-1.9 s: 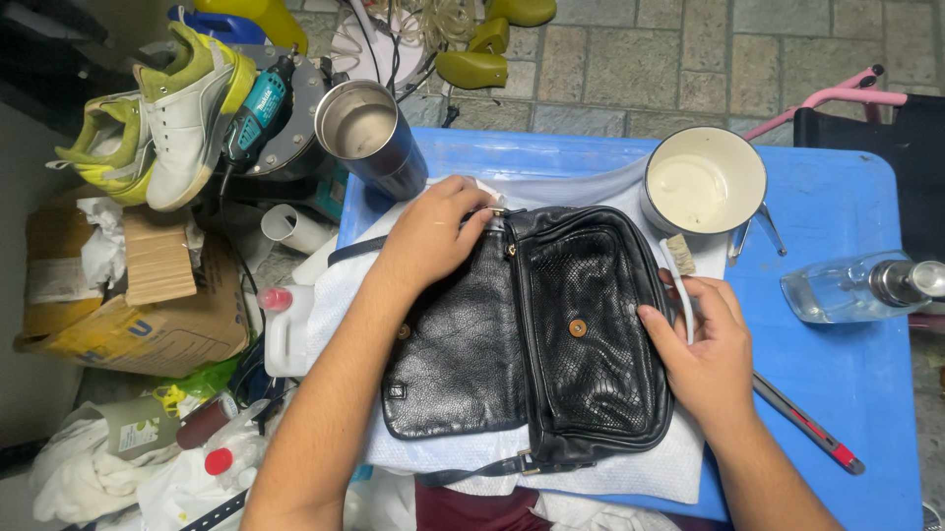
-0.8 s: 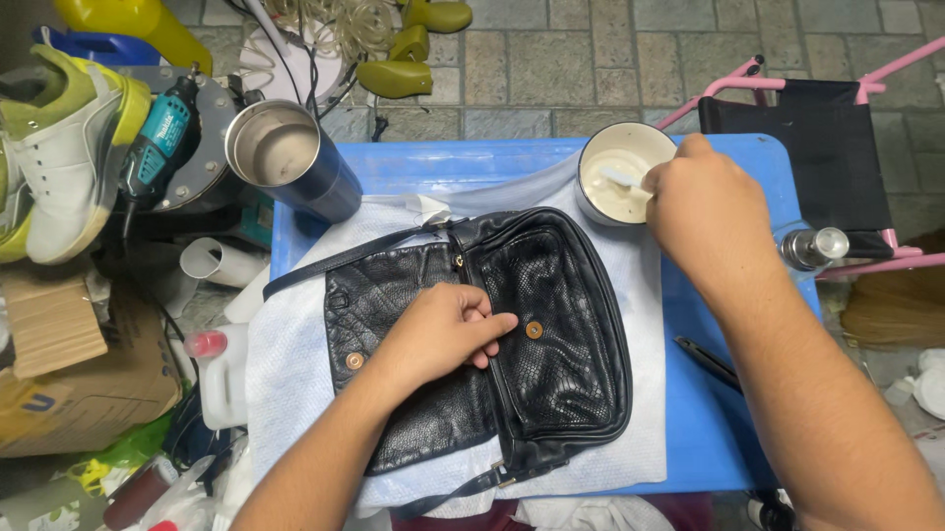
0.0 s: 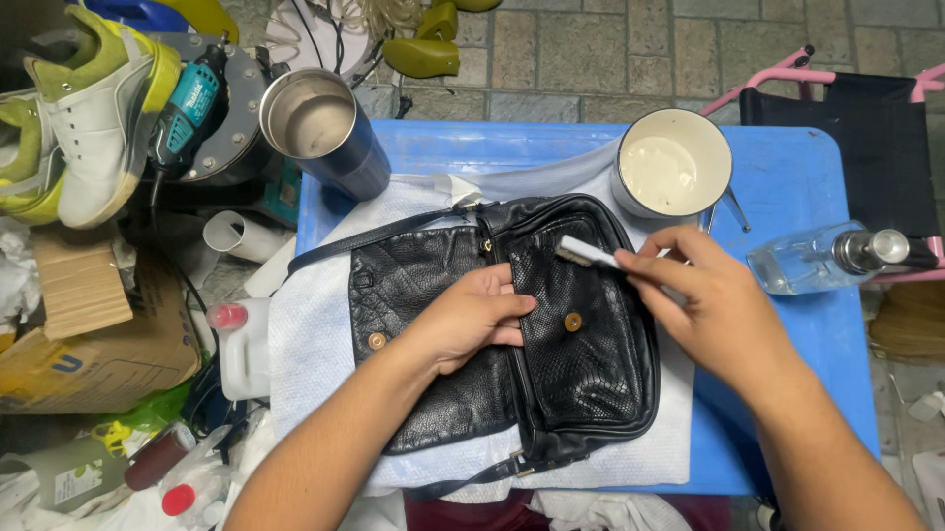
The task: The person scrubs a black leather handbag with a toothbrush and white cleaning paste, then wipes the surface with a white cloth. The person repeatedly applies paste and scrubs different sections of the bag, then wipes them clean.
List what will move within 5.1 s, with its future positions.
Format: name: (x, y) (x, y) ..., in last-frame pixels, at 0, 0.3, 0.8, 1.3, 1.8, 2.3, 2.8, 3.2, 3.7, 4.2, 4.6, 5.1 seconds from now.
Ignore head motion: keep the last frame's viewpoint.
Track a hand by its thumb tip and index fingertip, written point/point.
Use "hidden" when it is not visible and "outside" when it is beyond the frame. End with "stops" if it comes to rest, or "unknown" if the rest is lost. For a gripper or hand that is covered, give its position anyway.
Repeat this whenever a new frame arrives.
white toothbrush: (614, 261) (602, 268) (604, 277) (641, 281) (626, 264) (640, 269) (638, 266) (640, 264) (640, 265) (644, 262) (716, 164) (695, 162)
left hand: (539, 296)/(546, 292) (520, 303)/(506, 275) (522, 306)/(514, 241) (514, 295)/(508, 243) (512, 278)/(517, 247) (509, 276)/(531, 253) (520, 261)/(529, 241) (523, 273)/(532, 239) (511, 244)/(523, 222) (516, 273)/(536, 251) (527, 266)/(517, 248) (540, 272)/(529, 264)
right hand: (641, 296)/(622, 266) (627, 301)/(612, 275) (637, 303)/(617, 275) (661, 302)/(656, 283) (616, 289)/(628, 256) (626, 282)/(639, 250) (630, 278)/(633, 257) (632, 276)/(631, 259) (631, 275)/(635, 259) (646, 281)/(656, 259) (748, 192)/(742, 175) (717, 186)/(711, 175)

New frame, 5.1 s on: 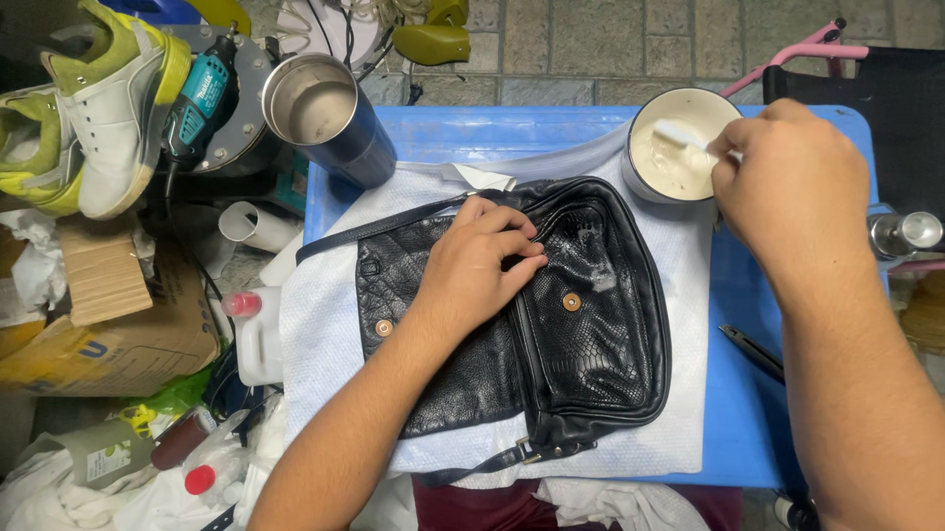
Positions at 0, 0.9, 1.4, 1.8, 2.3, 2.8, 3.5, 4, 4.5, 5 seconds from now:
white toothbrush: (703, 146) (606, 285) (610, 231) (592, 246) (567, 264) (558, 259) (624, 285) (631, 312) (660, 359) (620, 217)
left hand: (540, 261)/(529, 253) (517, 242)/(520, 230) (517, 242)/(515, 231) (515, 238)/(509, 229) (510, 236)/(510, 229) (498, 234)/(505, 213) stops
right hand: (726, 171)/(720, 159) (632, 297)/(627, 279) (632, 260)/(624, 239) (623, 274)/(617, 252) (592, 291)/(588, 273) (588, 278)/(584, 261) (655, 323)/(647, 296) (647, 337)/(649, 319) (712, 411)/(701, 397) (673, 261)/(640, 230)

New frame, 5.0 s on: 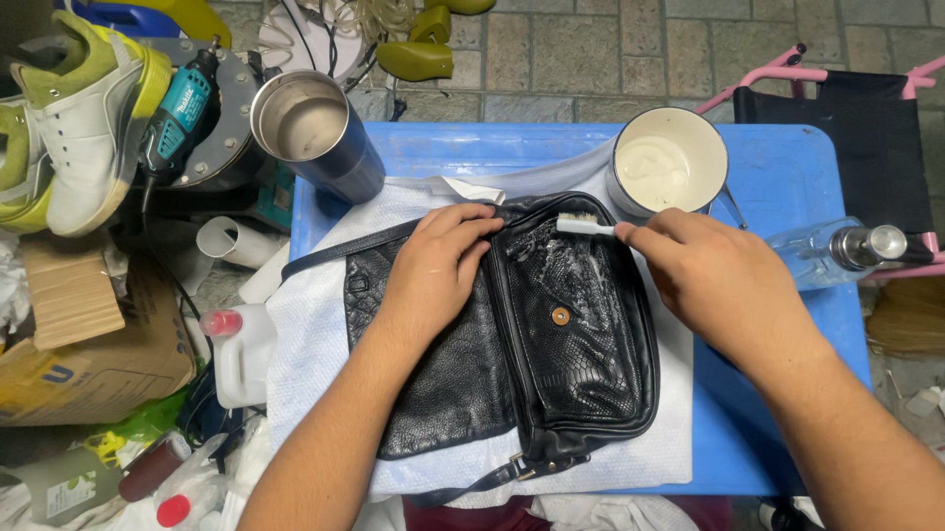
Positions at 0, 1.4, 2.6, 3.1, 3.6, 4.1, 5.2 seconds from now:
white toothbrush: (608, 230) (686, 180) (578, 283) (554, 284) (569, 355) (598, 351) (584, 317)
left hand: (486, 247)/(496, 223) (491, 254)/(500, 223) (465, 264)/(495, 225) stops
right hand: (660, 271)/(627, 242) (712, 192)/(716, 184) (596, 312)/(582, 290) (591, 304)/(576, 282) (593, 360)/(587, 345) (617, 379)/(613, 365) (615, 344)/(607, 318)

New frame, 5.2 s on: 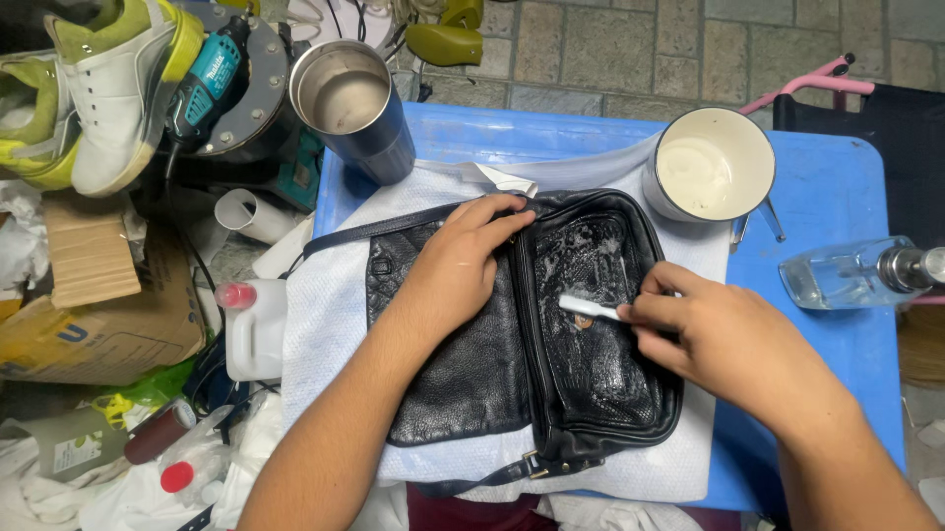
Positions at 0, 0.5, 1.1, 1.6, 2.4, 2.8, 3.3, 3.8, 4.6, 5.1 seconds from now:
white toothbrush: (610, 313) (640, 337) (764, 208) (744, 181) (611, 403) (637, 409) (617, 414) (671, 422) (688, 395) (669, 346)
left hand: (489, 251)/(530, 212) (488, 253)/(530, 213) (493, 253)/(534, 214) (498, 251)/(537, 211) (506, 233)/(527, 218) (507, 230)/(527, 216) (500, 229)/(525, 214) (496, 234)/(524, 217) stops
right hand: (640, 342)/(633, 316) (658, 374)/(652, 350) (787, 249)/(791, 226) (767, 231)/(762, 204) (636, 420)/(628, 399) (647, 435)/(635, 408) (644, 452)/(634, 423) (687, 464)/(684, 435) (733, 415)/(712, 388) (695, 351)/(689, 337)

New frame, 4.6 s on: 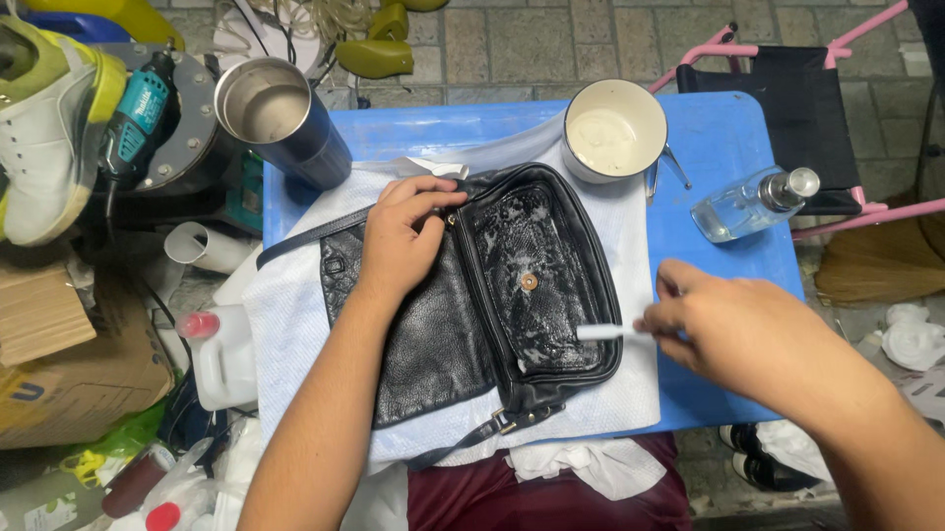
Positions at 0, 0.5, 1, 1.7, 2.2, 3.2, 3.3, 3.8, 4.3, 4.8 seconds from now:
white toothbrush: (623, 330) (600, 290) (564, 218) (532, 244) (633, 138) (520, 244) (516, 265) (512, 275) (533, 212) (570, 293)
right hand: (662, 340)/(643, 320) (622, 289)/(616, 279) (592, 238)/(590, 229) (558, 242)/(559, 231) (657, 150)/(658, 141) (541, 263)/(541, 249) (536, 278)/(535, 264) (539, 293)/(534, 280) (548, 235)/(549, 229) (583, 306)/(585, 294)

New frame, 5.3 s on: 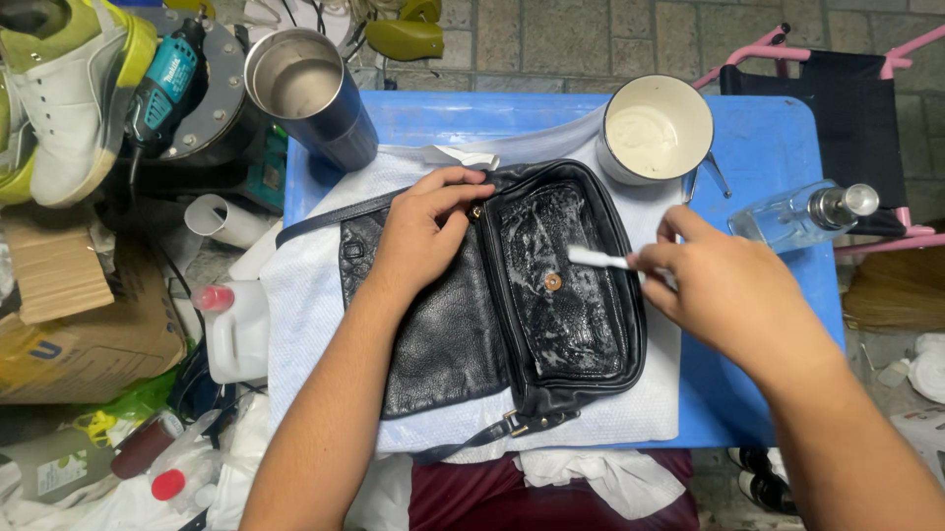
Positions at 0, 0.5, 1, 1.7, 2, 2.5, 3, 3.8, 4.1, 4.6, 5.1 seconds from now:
white toothbrush: (619, 261) (610, 206) (635, 322) (599, 370) (589, 362) (600, 370) (607, 377) (573, 354) (600, 292) (712, 173) (707, 143)
right hand: (645, 286)/(641, 270) (641, 246)/(642, 231) (675, 350)/(668, 327) (645, 395)/(631, 371) (623, 377)/(610, 355) (621, 383)/(613, 366) (641, 392)/(631, 381) (606, 359)/(613, 342) (636, 323)/(631, 302) (722, 206)/(721, 185) (729, 169)/(730, 149)

